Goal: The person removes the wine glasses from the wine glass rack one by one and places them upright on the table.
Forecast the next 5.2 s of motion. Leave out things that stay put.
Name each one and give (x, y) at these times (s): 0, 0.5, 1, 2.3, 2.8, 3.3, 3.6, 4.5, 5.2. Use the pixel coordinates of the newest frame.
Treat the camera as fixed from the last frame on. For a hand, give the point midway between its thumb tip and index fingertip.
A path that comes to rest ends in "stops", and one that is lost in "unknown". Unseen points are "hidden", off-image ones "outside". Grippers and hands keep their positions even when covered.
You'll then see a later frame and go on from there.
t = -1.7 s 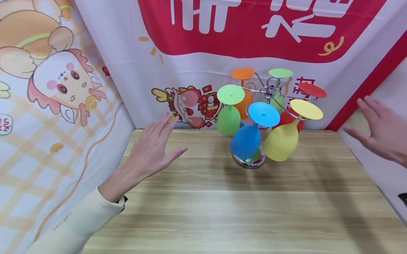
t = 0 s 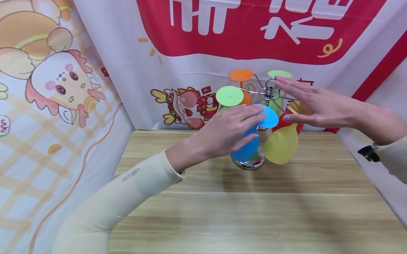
blue plastic wine glass: (250, 140) (249, 141) (246, 145) (244, 144) (244, 138) (250, 137) (253, 139) (254, 149) (257, 162)
left hand: (258, 130) (260, 129) (258, 128) (253, 123) (254, 117) (262, 116) (266, 118) (269, 130) (269, 144)

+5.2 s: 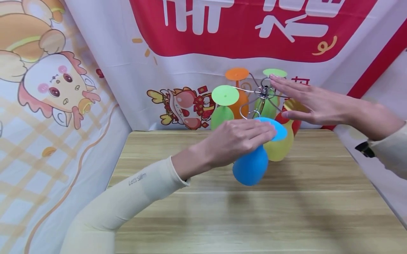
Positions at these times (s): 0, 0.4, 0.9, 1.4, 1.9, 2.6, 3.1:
blue plastic wine glass: (253, 161) (242, 177) (226, 190) (226, 193) (226, 193) (232, 184) (239, 175)
left hand: (264, 143) (251, 157) (223, 159) (208, 158) (203, 164) (211, 173) (218, 176)

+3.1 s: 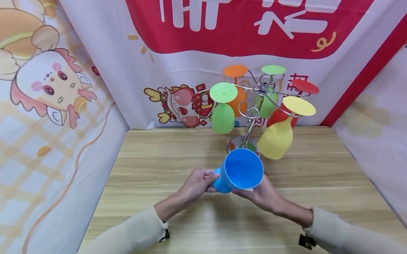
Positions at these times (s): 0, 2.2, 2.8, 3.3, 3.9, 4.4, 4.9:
blue plastic wine glass: (238, 173) hidden (301, 171) (312, 144) (311, 135) (306, 133) (304, 132)
left hand: (218, 175) (249, 121) (262, 113) unknown

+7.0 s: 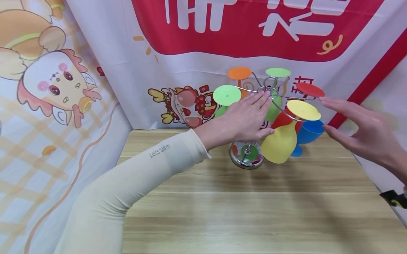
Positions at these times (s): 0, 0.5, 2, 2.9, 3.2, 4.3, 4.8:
yellow plastic wine glass: (283, 138) (283, 138) (284, 147) (285, 141) (292, 146) (277, 190) (266, 191)
right hand: (317, 118) (303, 124) (298, 122) (302, 116) (315, 120) (287, 163) unknown

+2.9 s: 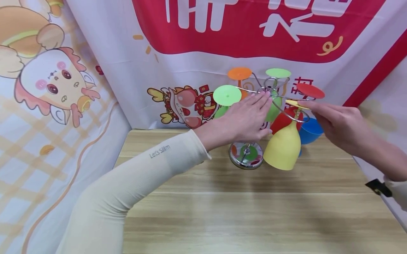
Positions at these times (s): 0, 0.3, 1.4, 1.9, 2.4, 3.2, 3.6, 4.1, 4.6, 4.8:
yellow plastic wine glass: (285, 142) (292, 146) (277, 190) (266, 191) (255, 192) (245, 186) (222, 175) (188, 157) (166, 139) (157, 132)
right hand: (302, 117) (315, 121) (287, 164) unknown

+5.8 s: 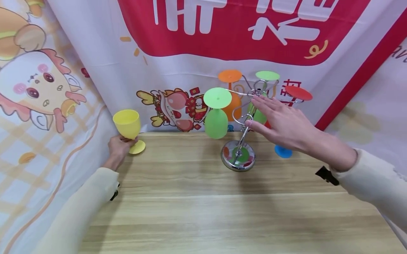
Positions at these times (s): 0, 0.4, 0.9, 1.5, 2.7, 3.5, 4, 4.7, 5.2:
left hand: (133, 138) (133, 141) (133, 141) (115, 134) (203, 113) (215, 108) (215, 103) (215, 97) (226, 96)

